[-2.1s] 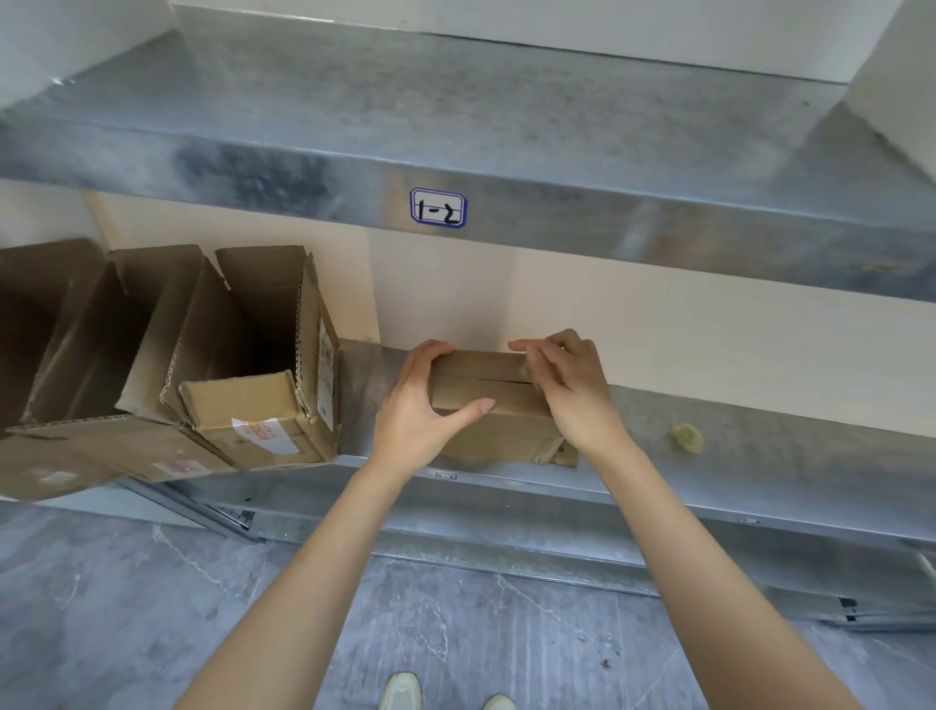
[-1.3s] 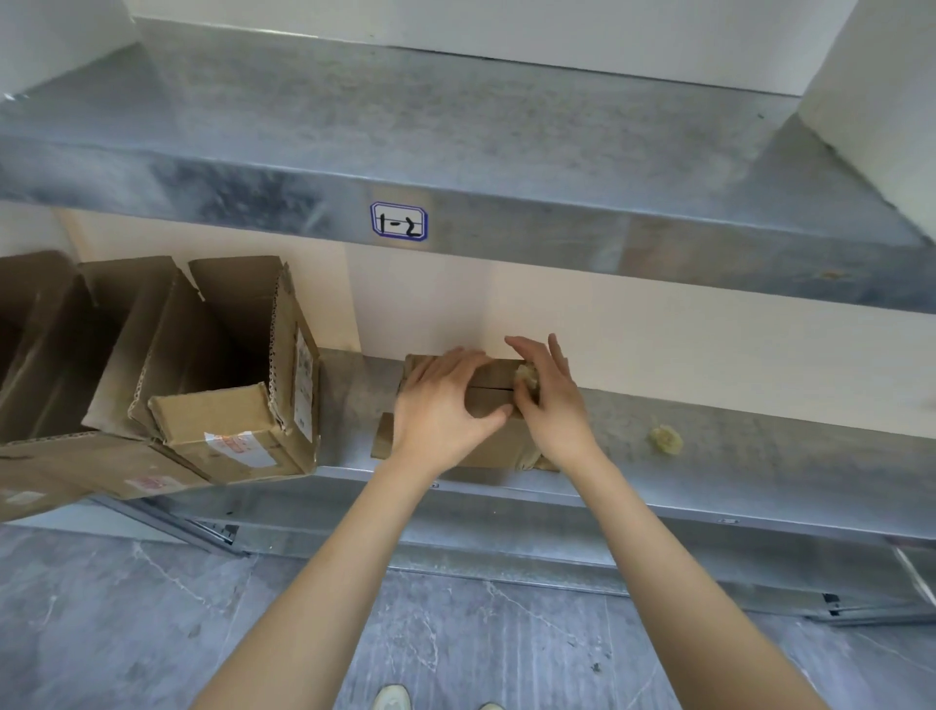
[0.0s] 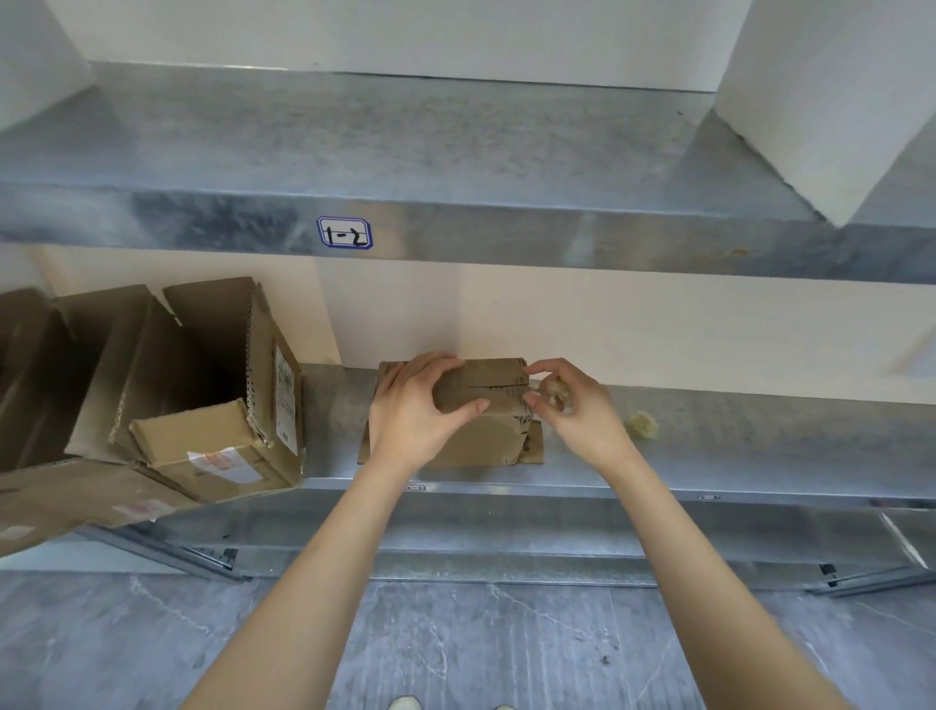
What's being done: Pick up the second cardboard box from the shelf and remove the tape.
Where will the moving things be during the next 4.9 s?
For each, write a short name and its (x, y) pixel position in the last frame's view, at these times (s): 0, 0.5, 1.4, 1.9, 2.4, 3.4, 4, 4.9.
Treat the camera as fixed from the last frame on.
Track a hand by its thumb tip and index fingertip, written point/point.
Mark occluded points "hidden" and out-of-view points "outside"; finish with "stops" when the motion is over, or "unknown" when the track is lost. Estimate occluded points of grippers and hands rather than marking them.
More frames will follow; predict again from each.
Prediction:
crumpled tape wad: (554, 389) (569, 388) (582, 374) (585, 405) (578, 439) (601, 419) stops
left hand: (485, 396)/(461, 359) (483, 400)/(460, 362) (485, 398)/(461, 361) (484, 397)/(460, 361) (484, 397)/(461, 360) (484, 397)/(461, 359) (484, 398)/(461, 359) (439, 417)/(427, 376)
right hand: (527, 394)/(525, 375) (540, 384)/(543, 374) (573, 378)/(565, 371) (581, 407)/(574, 394) (570, 423)/(592, 403) (611, 416)/(606, 410) (608, 412)/(605, 406) (492, 415)/(498, 379)

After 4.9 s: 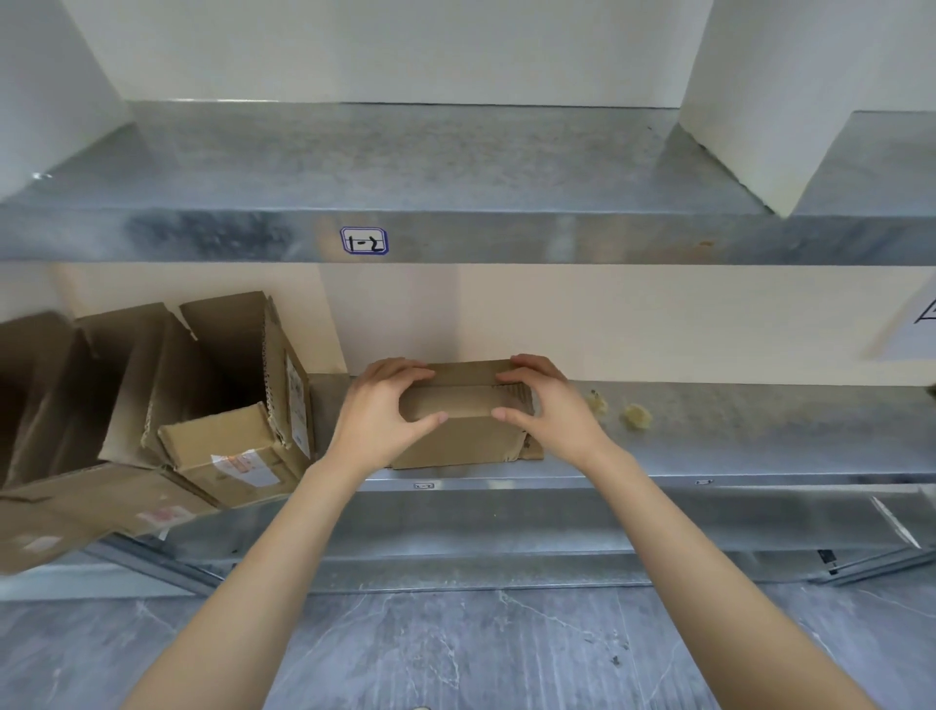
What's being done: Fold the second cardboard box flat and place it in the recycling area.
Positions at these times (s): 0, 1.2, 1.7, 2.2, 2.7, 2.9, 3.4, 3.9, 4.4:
small plain cardboard box: (461, 414) (453, 417) (453, 411) (450, 417) (450, 416) (446, 416) (449, 408) (458, 415) (453, 439)
left hand: (446, 412)/(432, 377) (418, 415)/(413, 406) (428, 435)/(415, 367) (434, 453)/(424, 405) (417, 423)/(385, 378) (413, 417)/(385, 371) (387, 419)/(386, 355) (409, 385)/(369, 330) (418, 403)/(390, 356)
right hand: (495, 410)/(498, 377) (484, 425)/(492, 398) (483, 412)/(495, 363) (498, 417)/(493, 377) (531, 389)/(524, 385) (508, 409)/(515, 396) (509, 414)/(527, 399) (535, 369)/(548, 319) (493, 438)/(521, 379)

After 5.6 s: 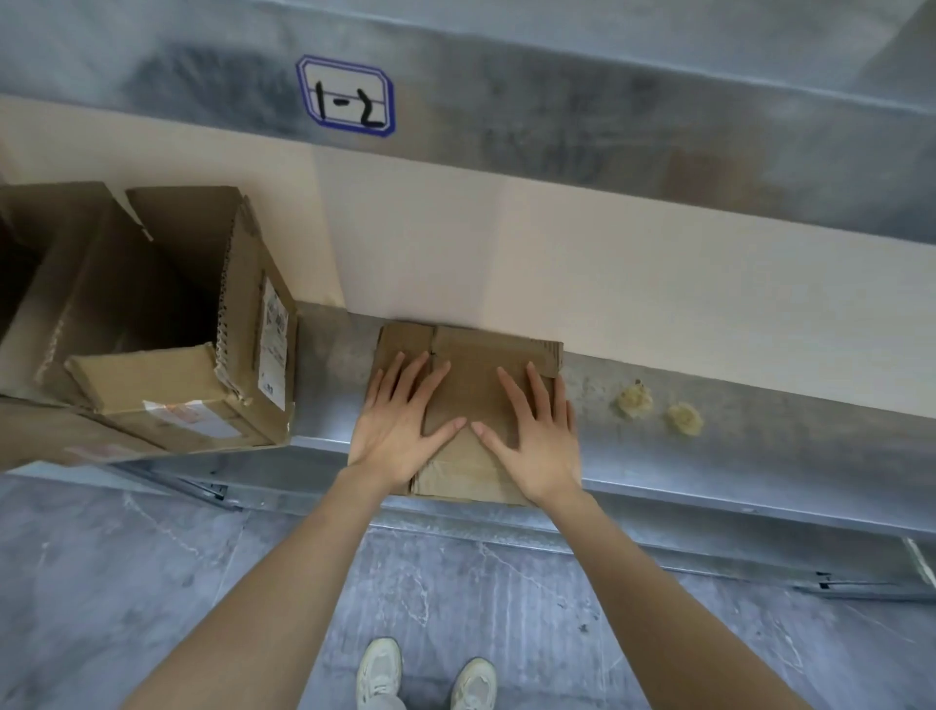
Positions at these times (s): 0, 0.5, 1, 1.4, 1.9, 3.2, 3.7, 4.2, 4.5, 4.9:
small plain cardboard box: (467, 413) (465, 415) (464, 416) (464, 421) (541, 417) outside outside outside outside outside
left hand: (461, 416)/(440, 362) (452, 434)/(421, 372) (432, 429)/(401, 381) (437, 440)/(399, 381) (495, 421)/(461, 347) outside outside outside outside outside
right hand: (478, 422)/(503, 372) (476, 423)/(499, 381) (524, 435)/(548, 405) (519, 448)/(535, 419) (596, 445)/(634, 403) outside outside outside outside outside

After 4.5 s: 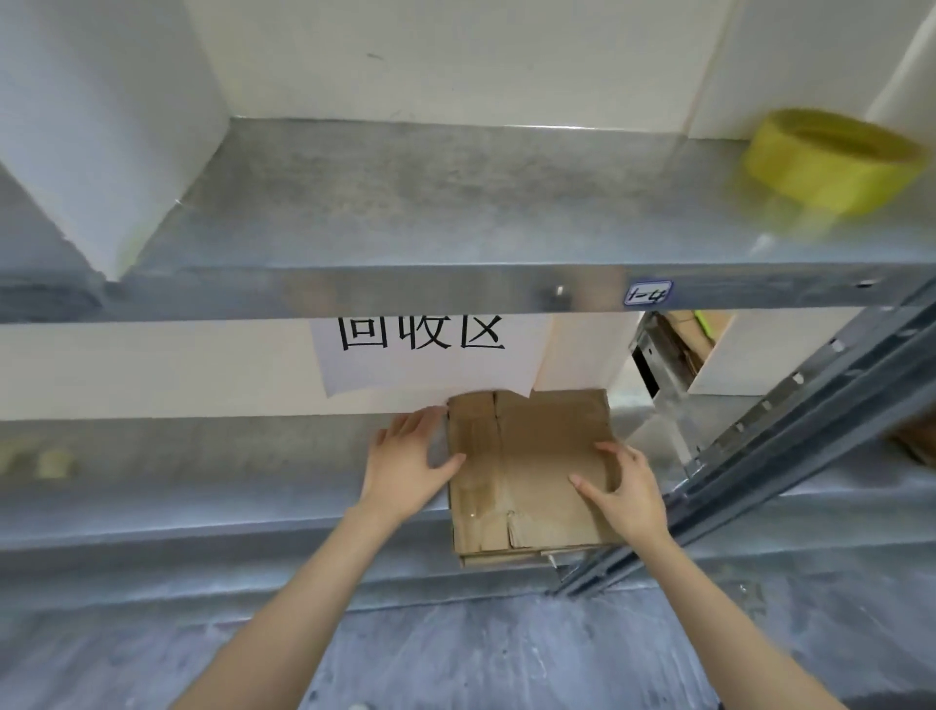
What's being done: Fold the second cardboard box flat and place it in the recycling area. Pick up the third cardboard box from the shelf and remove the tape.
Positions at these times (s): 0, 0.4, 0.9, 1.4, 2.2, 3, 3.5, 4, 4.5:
left hand: (462, 452)/(442, 411) (465, 456)/(438, 403) (371, 462)/(328, 392) outside outside outside outside outside outside
right hand: (572, 476)/(595, 448) (557, 479)/(553, 449) (461, 434)/(472, 378) (109, 465)/(144, 378) outside outside outside outside outside

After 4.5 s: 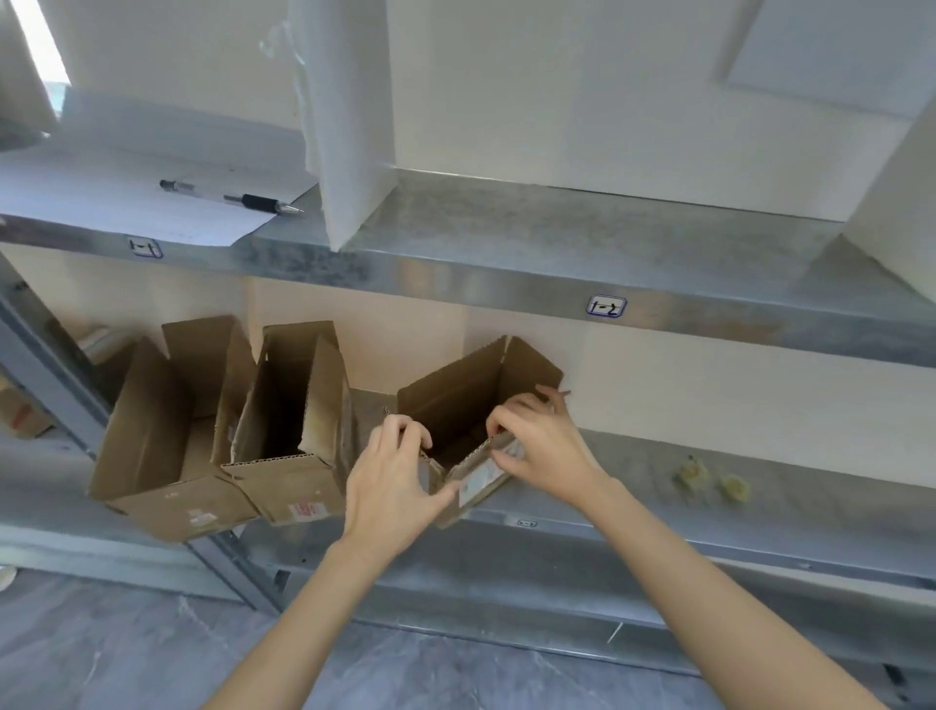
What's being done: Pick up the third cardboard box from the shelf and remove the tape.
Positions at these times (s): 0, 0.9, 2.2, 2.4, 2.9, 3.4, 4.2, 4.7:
printed cardboard box with shipping label: (474, 427) (534, 441) (526, 413) (529, 424) (535, 446) (492, 443) (516, 449) (519, 463)
left hand: (459, 480)/(429, 451) (471, 475)/(455, 420) (492, 469)/(462, 398) (491, 452)/(459, 399) (513, 448)/(474, 387) (470, 430)/(437, 370) (497, 423)/(462, 376) (504, 432)/(475, 386)
right hand: (497, 449)/(499, 437) (608, 449)/(630, 412) (559, 468)/(603, 385) (567, 450)/(611, 383) (587, 421)/(612, 384) (540, 424)/(562, 386) (548, 415)/(572, 386) (552, 428)/(580, 399)

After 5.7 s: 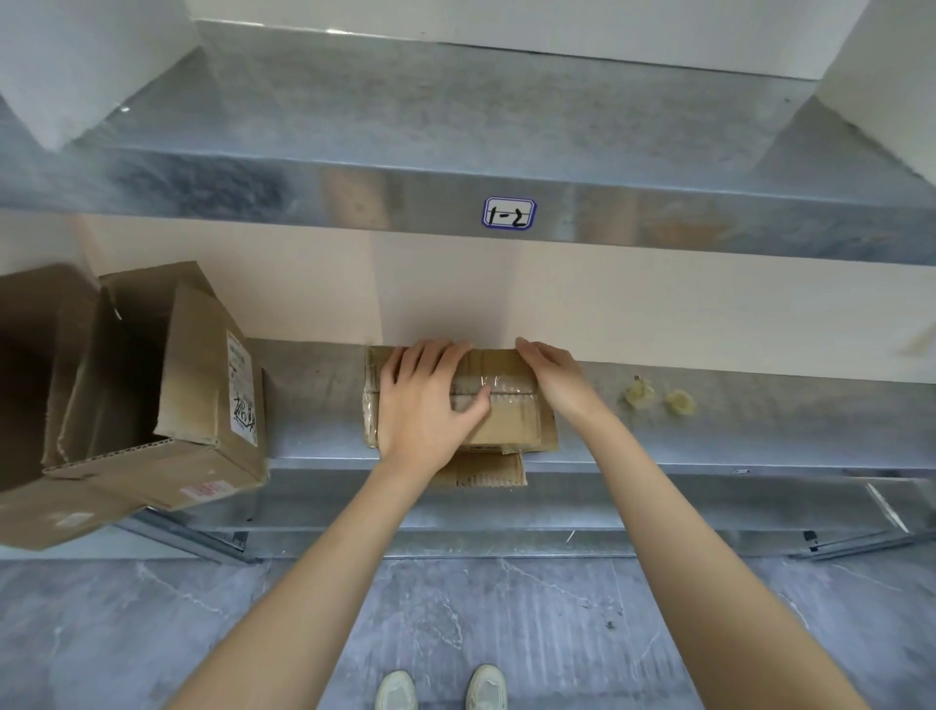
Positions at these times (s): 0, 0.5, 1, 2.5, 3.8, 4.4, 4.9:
clear tape strip: (505, 389) (505, 389) (505, 389) (524, 383) (547, 388) (566, 409) (549, 398)
left hand: (483, 384)/(463, 352) (486, 388)/(467, 356) (484, 386)/(464, 353) (482, 379)/(465, 350) (529, 372)/(508, 354) (528, 374)/(507, 352) (526, 371)/(496, 355)
right hand: (520, 338)/(516, 370) (518, 349)/(513, 352) (542, 343)/(540, 328) (542, 363)/(555, 356) (554, 386)/(542, 363) (575, 402)/(569, 389) (549, 405)/(542, 392)

